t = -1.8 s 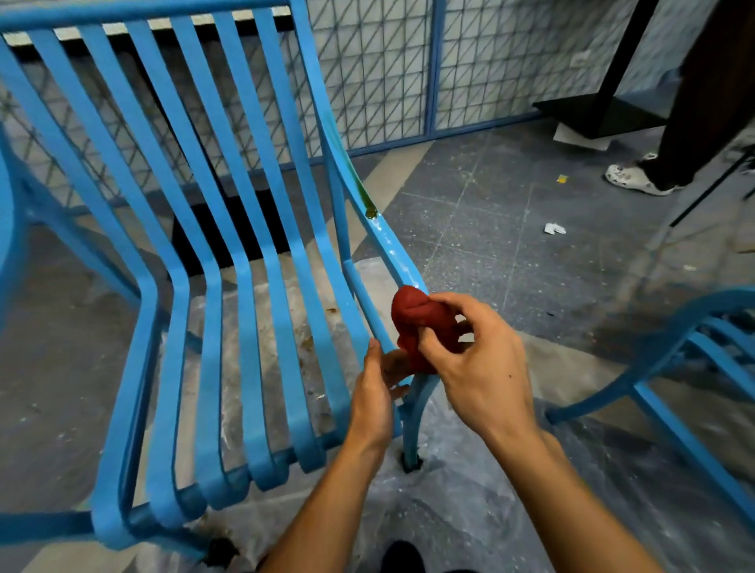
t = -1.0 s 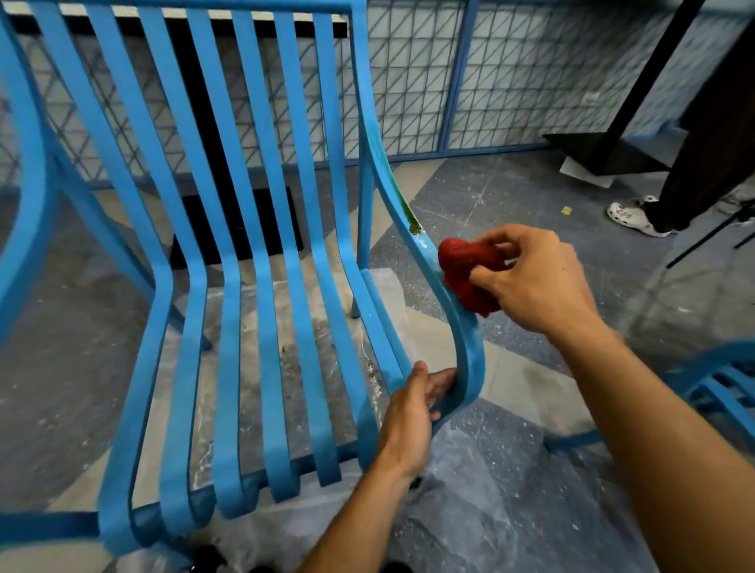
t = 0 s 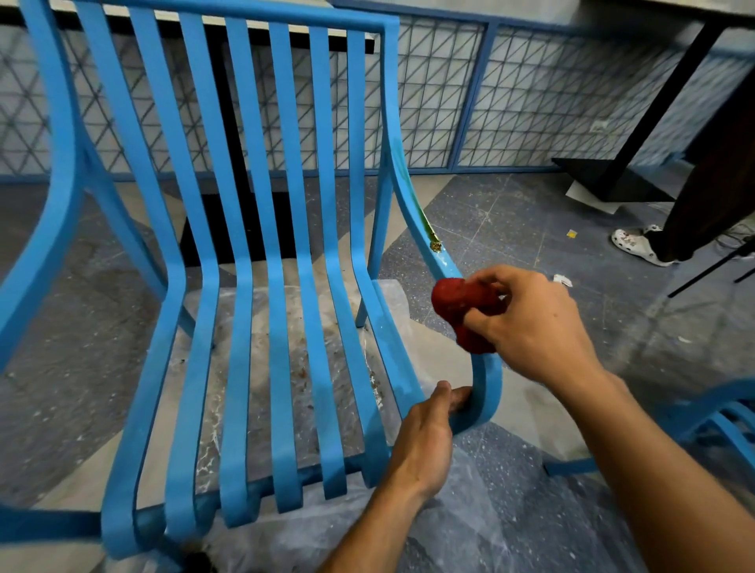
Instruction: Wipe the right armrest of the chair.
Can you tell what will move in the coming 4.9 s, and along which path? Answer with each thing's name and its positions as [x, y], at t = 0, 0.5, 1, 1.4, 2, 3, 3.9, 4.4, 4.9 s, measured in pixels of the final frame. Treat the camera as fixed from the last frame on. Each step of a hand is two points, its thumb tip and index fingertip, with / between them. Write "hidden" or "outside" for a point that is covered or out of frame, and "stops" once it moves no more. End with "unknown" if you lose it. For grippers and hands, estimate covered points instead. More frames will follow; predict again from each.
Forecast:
red rag: [465, 310] [487, 321] [481, 312] [423, 339] [416, 333] [462, 319] [507, 442] [535, 418] [509, 425]
left hand: [442, 382]/[476, 386] [460, 412]/[483, 387] [453, 396]/[474, 381] [407, 348]/[407, 319] [402, 324]/[404, 307] [455, 345]/[468, 312] [490, 480]/[516, 461] [451, 388]/[461, 363] [478, 389]/[480, 372]
right hand: [465, 315]/[464, 284] [487, 341]/[485, 305] [485, 325]/[480, 296] [434, 353]/[432, 314] [484, 320]/[467, 303] [569, 333]/[478, 348] [516, 453]/[495, 438] [539, 419]/[547, 406] [511, 444]/[515, 420]

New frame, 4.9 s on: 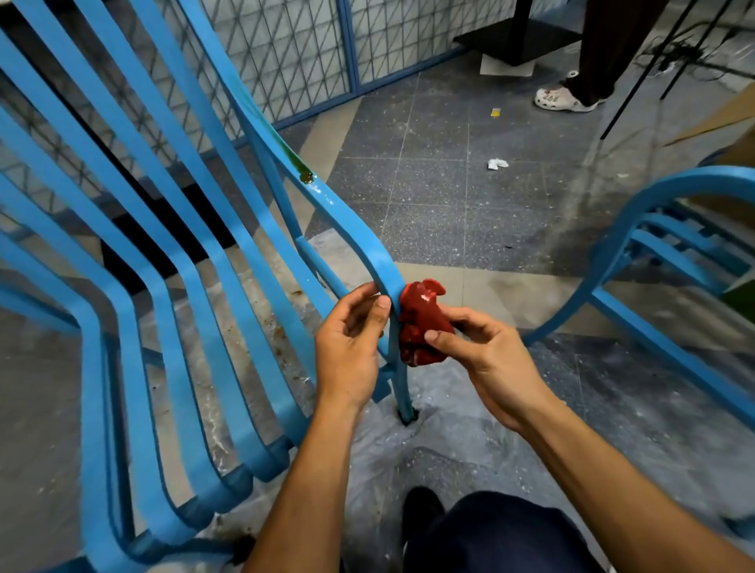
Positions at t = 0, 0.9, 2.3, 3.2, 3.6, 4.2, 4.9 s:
red rag: [421, 321] [421, 344] [379, 341] [373, 333] [377, 331] [417, 389] [394, 387]
left hand: [385, 300]/[380, 284] [385, 297]/[382, 283] [345, 291]/[362, 289] [333, 287]/[353, 285] [339, 287]/[359, 286] stops
right hand: [427, 338]/[427, 315] [422, 353]/[426, 340] [378, 339]/[378, 341] [370, 332]/[374, 347] [375, 327]/[378, 343] [429, 401]/[425, 396] [382, 371]/[386, 388]

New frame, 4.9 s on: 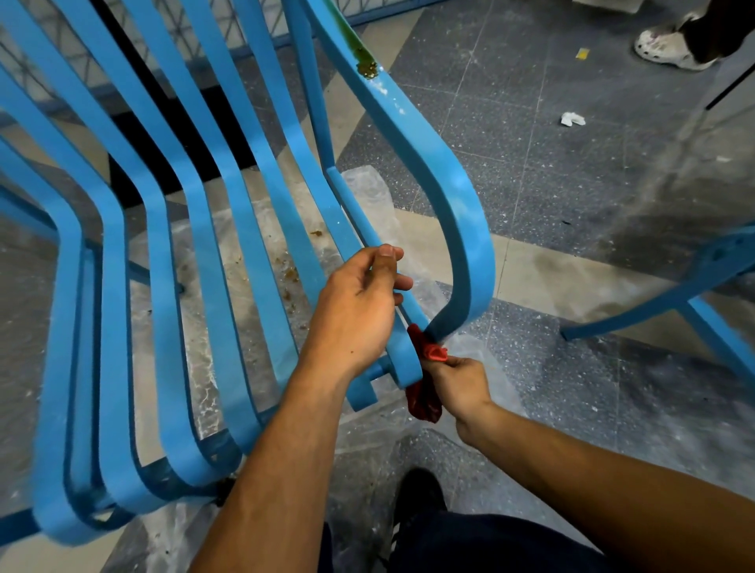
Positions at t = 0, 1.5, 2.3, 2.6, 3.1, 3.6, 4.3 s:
red rag: [423, 373] [436, 362] [482, 381] [490, 386] [461, 389] [437, 366] [454, 354]
left hand: [384, 244]/[407, 249] [397, 252]/[412, 255] [401, 259]/[409, 259] [413, 278]/[423, 270] [436, 294]/[446, 286] [435, 310]/[454, 303] [436, 312]/[450, 306]
right hand: [412, 352]/[414, 372] [416, 357]/[417, 384] [493, 394]/[493, 363] [497, 386]/[495, 359] [472, 363]/[480, 369] [453, 337]/[451, 345] [454, 353]/[463, 338]

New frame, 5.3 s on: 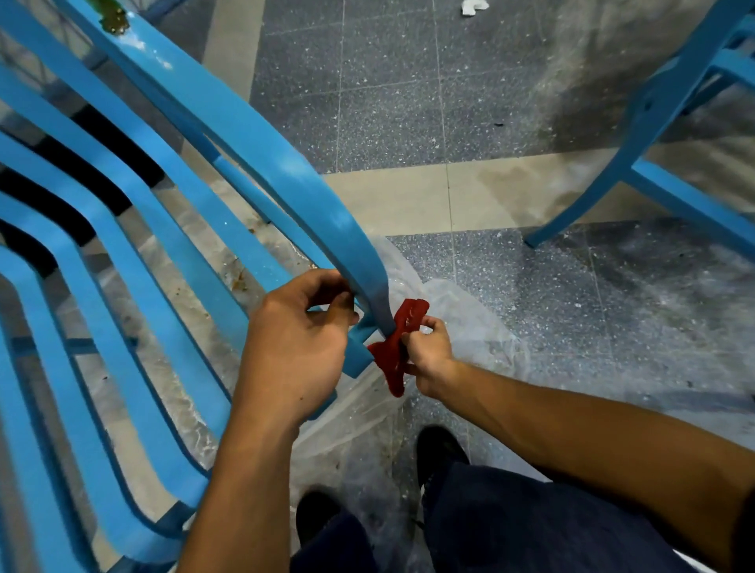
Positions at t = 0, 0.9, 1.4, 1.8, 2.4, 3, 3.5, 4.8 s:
red rag: [398, 344] [398, 355] [392, 333] [392, 318] [376, 234] outside [184, 41] outside
left hand: [350, 290]/[370, 278] [350, 286]/[373, 283] [341, 291]/[359, 279] [328, 311]/[335, 281] [285, 303]/[249, 232] outside [141, 40]/outside outside
right hand: [406, 343]/[416, 321] [409, 349]/[405, 342] [400, 333]/[398, 314] [401, 313]/[392, 271] [382, 252]/[379, 141] outside outside/[280, 105] [243, 54]/outside

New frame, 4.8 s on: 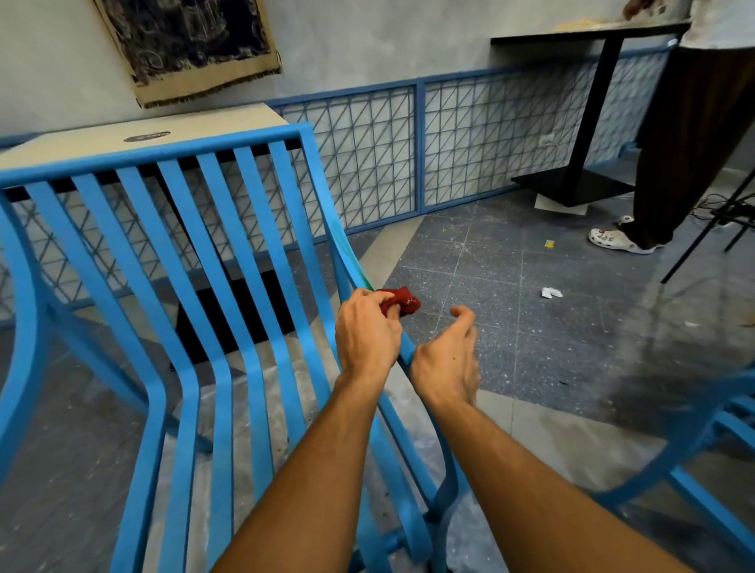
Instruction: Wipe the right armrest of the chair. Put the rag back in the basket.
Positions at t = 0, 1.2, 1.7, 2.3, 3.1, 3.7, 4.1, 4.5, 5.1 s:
red rag: [399, 302] [325, 194] [349, 214] [363, 249] [377, 273] [407, 320] [350, 394] [225, 474] outside
left hand: [394, 299]/[388, 288] [314, 200]/[308, 183] [343, 215]/[335, 205] [356, 245]/[351, 240] [364, 272]/[370, 264] [387, 331]/[390, 311] [335, 389]/[336, 378] [195, 480]/[198, 466] outside
right hand: [434, 347]/[458, 309] [373, 295]/[371, 280] [374, 287]/[371, 282] [380, 296]/[377, 270] [391, 281]/[393, 258] [433, 348]/[430, 329] [437, 391]/[435, 372] [423, 420]/[425, 383] outside

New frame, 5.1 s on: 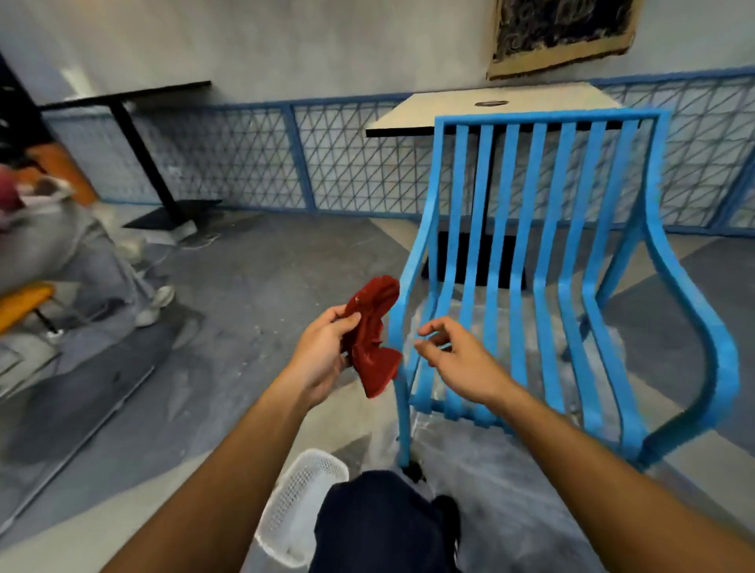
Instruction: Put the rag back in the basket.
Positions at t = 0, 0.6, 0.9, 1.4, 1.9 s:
red rag: [372, 334] [283, 446] [291, 479] [313, 493] [317, 504]
left hand: [360, 318]/[368, 311] [283, 436]/[288, 423] [294, 473]/[292, 460] [319, 488]/[311, 492] [318, 530]/[307, 502]
right hand: [418, 341]/[420, 337] [296, 415]/[297, 407] [319, 449]/[321, 445] [351, 496]/[341, 472] [351, 492]/[342, 469]

